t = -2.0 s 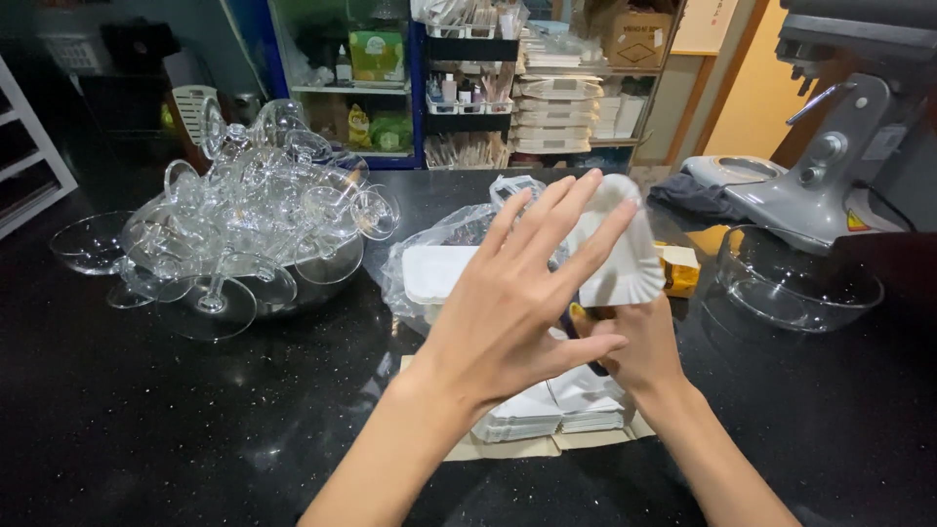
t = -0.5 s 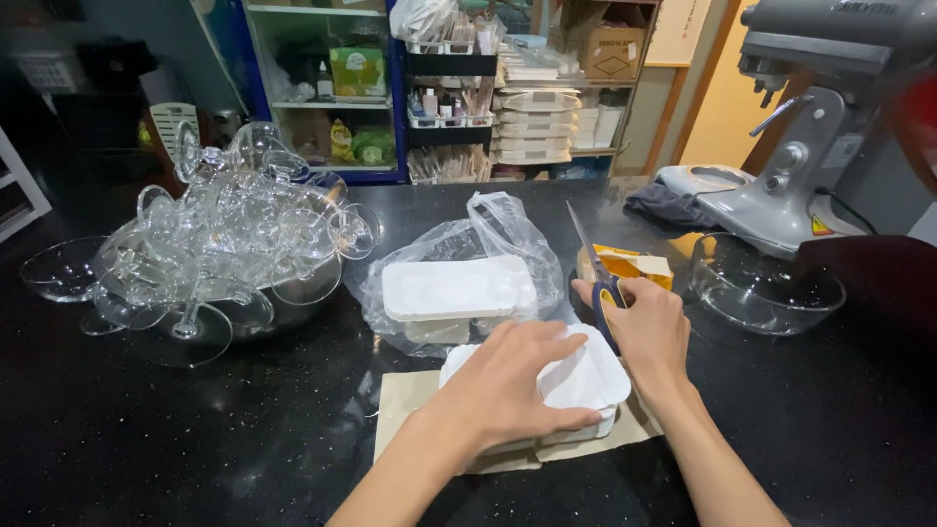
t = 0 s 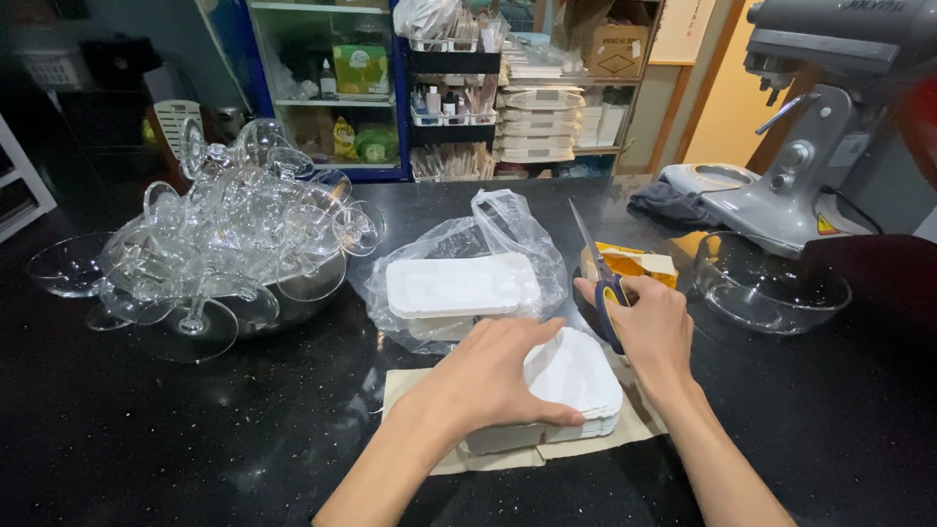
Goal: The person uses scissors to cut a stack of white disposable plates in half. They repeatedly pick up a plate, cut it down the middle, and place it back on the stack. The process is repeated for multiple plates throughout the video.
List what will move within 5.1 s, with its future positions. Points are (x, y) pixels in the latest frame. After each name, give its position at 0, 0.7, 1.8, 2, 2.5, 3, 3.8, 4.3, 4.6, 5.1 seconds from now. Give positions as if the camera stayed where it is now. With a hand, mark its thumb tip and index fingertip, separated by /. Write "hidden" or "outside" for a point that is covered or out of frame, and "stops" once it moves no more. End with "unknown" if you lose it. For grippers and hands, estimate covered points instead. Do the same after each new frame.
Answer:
blue and yellow scissors: (603, 281) (596, 283) (590, 283) (589, 284) (591, 281) (591, 282) (607, 271) (637, 260) (558, 291) (537, 296)
white paper plate half: (577, 373) (574, 375) (576, 381) (573, 383) (568, 387) (540, 381) stops
white paper plate: (461, 284) (461, 284) (461, 284) (461, 284) (461, 284) (466, 284) (480, 247) (542, 224) (428, 124) (538, 178)
left hand: (577, 426)/(560, 324) (581, 430)/(569, 328) (594, 428)/(579, 345) (591, 429)/(577, 345) (600, 430)/(577, 337) (465, 310)/(419, 262) (494, 287)/(443, 204) (494, 257)/(493, 231) (407, 184)/(414, 175) (485, 238)/(487, 222)
right hand: (578, 279)/(629, 323) (572, 281)/(621, 322) (565, 280)/(611, 323) (564, 281)/(619, 322) (564, 278)/(617, 322) (566, 282)/(593, 296) (573, 258)/(576, 290) (598, 244)/(603, 271) (525, 295)/(523, 302) (507, 298)/(506, 335)

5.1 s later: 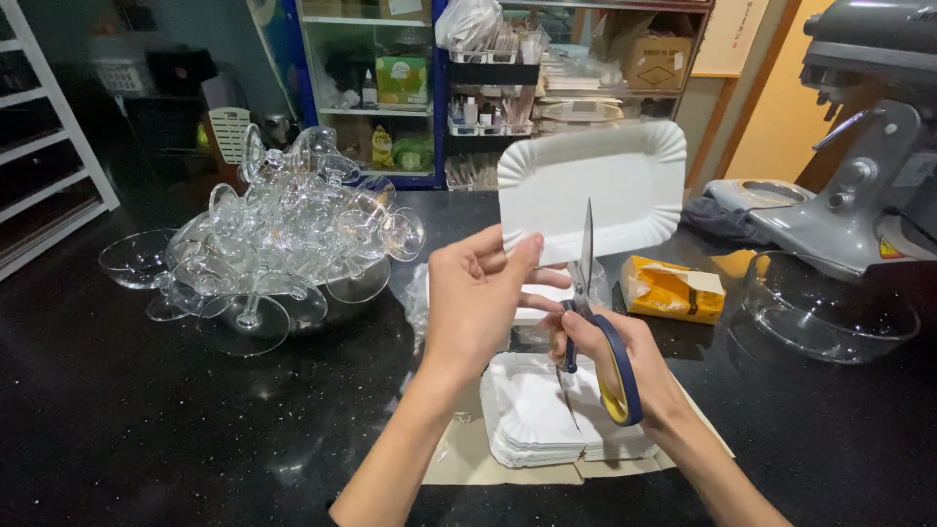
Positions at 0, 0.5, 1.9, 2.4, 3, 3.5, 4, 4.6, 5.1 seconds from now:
blue and yellow scissors: (586, 310) (586, 314) (586, 307) (590, 305) (611, 305) stops
white paper plate: (591, 190) (588, 203) (568, 201) (578, 216) (605, 238) (601, 236) (611, 266) hidden hidden
left hand: (537, 249)/(537, 233) (543, 246)/(552, 241) (532, 247)/(534, 218) (543, 260)/(510, 155) (574, 280)/(542, 177) (572, 285)/(539, 182) (544, 248)/(554, 215) (522, 334)/(518, 321) (581, 420)/(565, 340)
right hand: (555, 310)/(551, 348) (563, 309)/(566, 357) (564, 305)/(576, 356) (565, 306)/(570, 353) (583, 297)/(589, 349) (580, 306)/(593, 342) (583, 312)/(614, 350) (584, 310)/(594, 324) (584, 313)/(597, 331)

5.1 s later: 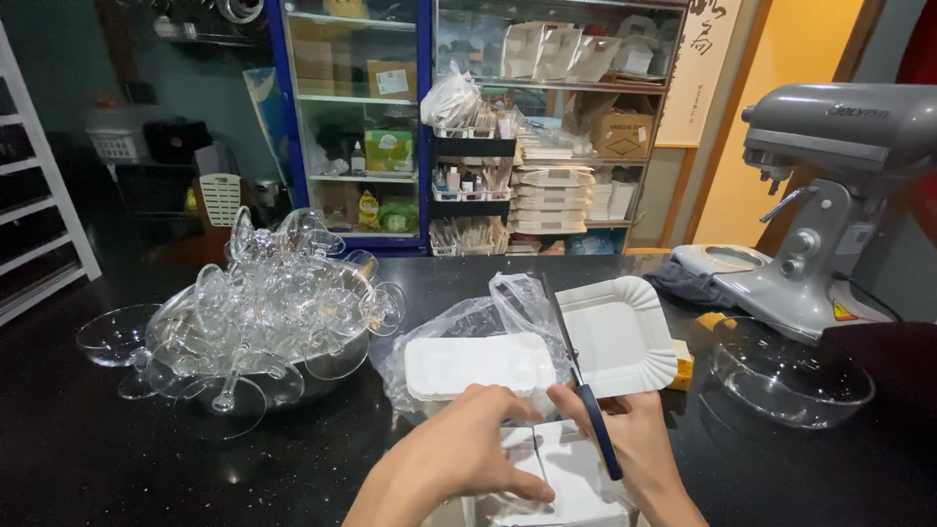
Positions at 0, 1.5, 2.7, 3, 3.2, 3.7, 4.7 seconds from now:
blue and yellow scissors: (581, 381) (631, 365) (607, 365) (607, 371) (605, 369) (612, 365) (562, 386)
white paper plate half: (616, 337) (611, 463) (567, 488) stops
white paper plate: (479, 363) (479, 363) (489, 370) (487, 371) (485, 372) (513, 361) (450, 250)
left hand: (552, 504)/(537, 417) (619, 513)/(593, 459) (492, 386)/(461, 341) (494, 396)/(444, 341) (493, 392)/(443, 341) (548, 395)/(504, 307) (453, 297)/(447, 279)
right hand: (555, 389)/(568, 406) (610, 372)/(662, 415) (607, 396)/(625, 373) (601, 392)/(620, 374) (608, 400)/(623, 374) (583, 359)/(594, 407) (537, 392)/(528, 416)

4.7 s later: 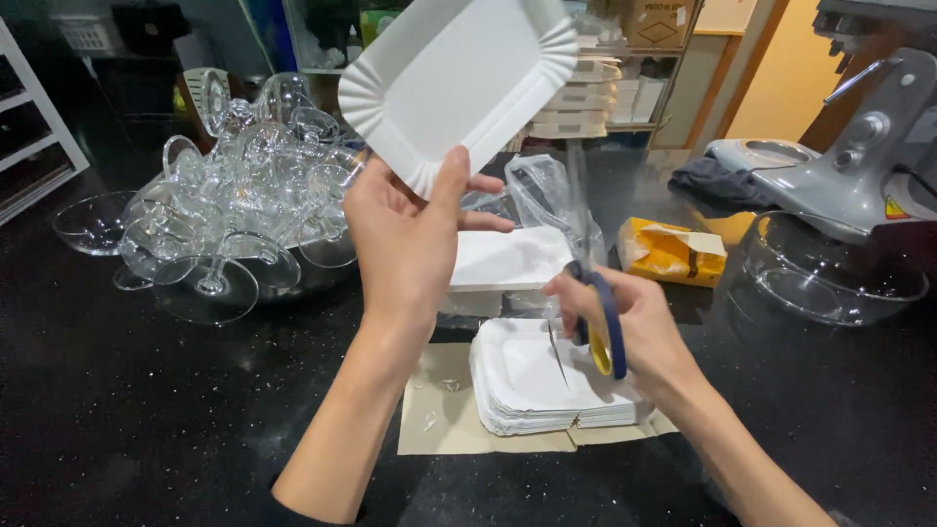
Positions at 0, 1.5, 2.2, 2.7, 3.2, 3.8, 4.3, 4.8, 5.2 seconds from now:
blue and yellow scissors: (589, 271) (574, 279) (569, 276) (570, 274) (577, 278) (597, 276) (602, 272) (611, 271) (607, 285)
white paper plate: (460, 76) (550, 156) (547, 159) (540, 165) (549, 158) (593, 190) (603, 183) (614, 204) (592, 212)
left hand: (464, 151)/(456, 133) (515, 200)/(509, 170) (515, 200)/(505, 154) (516, 205)/(500, 168) (535, 207)/(478, 113) (565, 242)/(534, 129) (572, 236)/(535, 124) (585, 255)/(549, 152) (521, 194)/(528, 166)
right hand: (559, 276)/(547, 304) (552, 279)/(564, 332) (550, 278)/(545, 324) (548, 278)/(568, 335) (550, 283)/(554, 328) (574, 273)/(562, 309) (573, 281)/(585, 317) (586, 291)/(587, 319) (579, 296)/(583, 308)

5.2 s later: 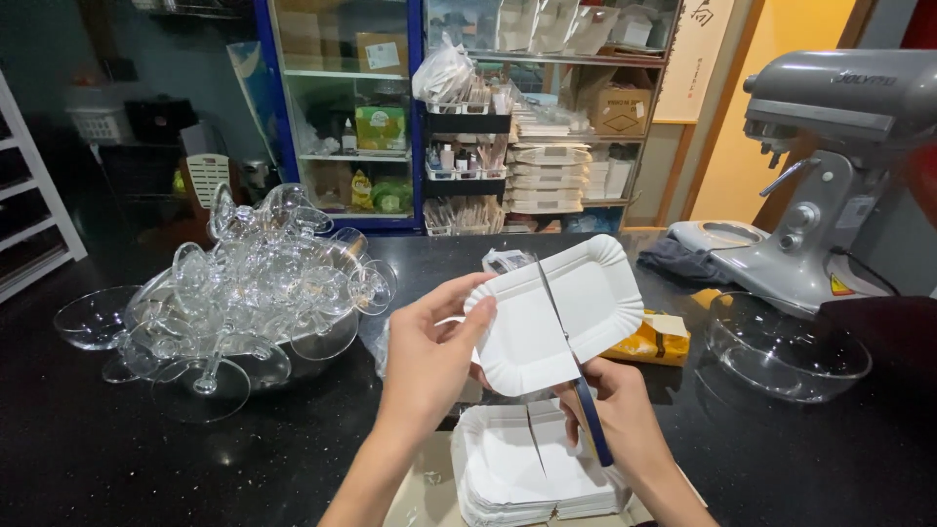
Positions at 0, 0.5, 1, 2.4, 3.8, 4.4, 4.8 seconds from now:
blue and yellow scissors: (577, 373) (571, 366) (672, 335) (602, 371) (606, 354) (598, 358) (599, 362)
white paper plate half: hidden (512, 355) (498, 439) (502, 456) stops
white paper plate: (505, 349) (505, 349) (505, 349) (505, 349) (505, 349) (483, 349) (484, 347)
left hand: (491, 301)/(498, 275) (479, 317)/(491, 312) (504, 412)/(483, 365) outside/(528, 399) (518, 393)/(518, 350) (478, 376)/(440, 325) (479, 373)/(442, 321)
right hand: (552, 384)/(556, 396) (564, 380)/(582, 396) (638, 325)/(638, 361) (566, 384)/(580, 381) (577, 366)/(591, 353) (572, 372)/(586, 354) (573, 372)/(583, 354)

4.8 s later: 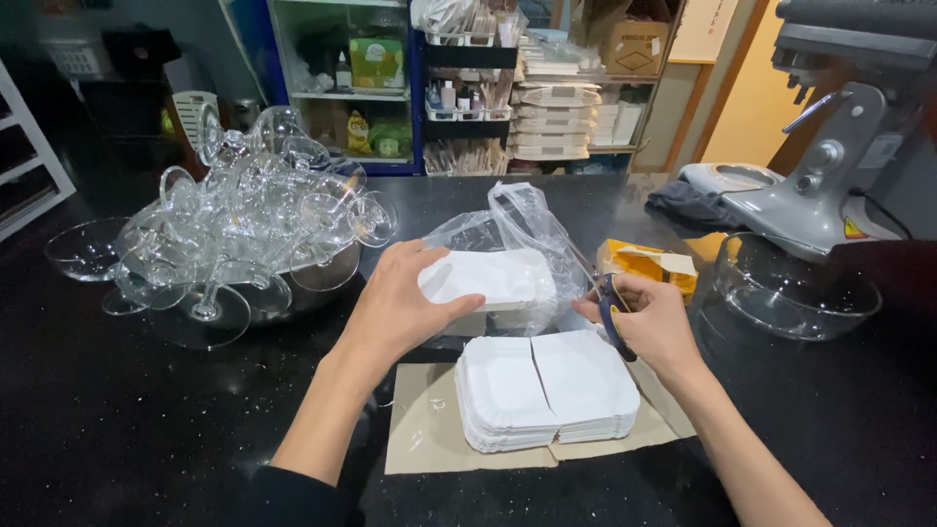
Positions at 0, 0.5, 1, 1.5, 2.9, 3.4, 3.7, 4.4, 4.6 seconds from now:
blue and yellow scissors: (605, 296) (628, 272) (649, 263) (535, 264) (528, 283) (534, 279) stops
white paper plate: (488, 278) (515, 256) (521, 200) (433, 108) (514, 149) (526, 159) (526, 164) stops
left hand: (483, 303)/(445, 252) (531, 303)/(494, 213) (481, 231)/(480, 199) (416, 172)/(412, 148) (452, 195)/(470, 217) (461, 200)/(479, 230) (463, 204)/(478, 228) stops
right hand: (577, 306)/(588, 289) (581, 278)/(585, 273) (606, 262)/(594, 283) (498, 271)/(500, 293) (505, 293)/(499, 314) (515, 286)/(504, 306) (517, 282)/(506, 306) (517, 280)/(515, 322) (515, 280)/(523, 327)

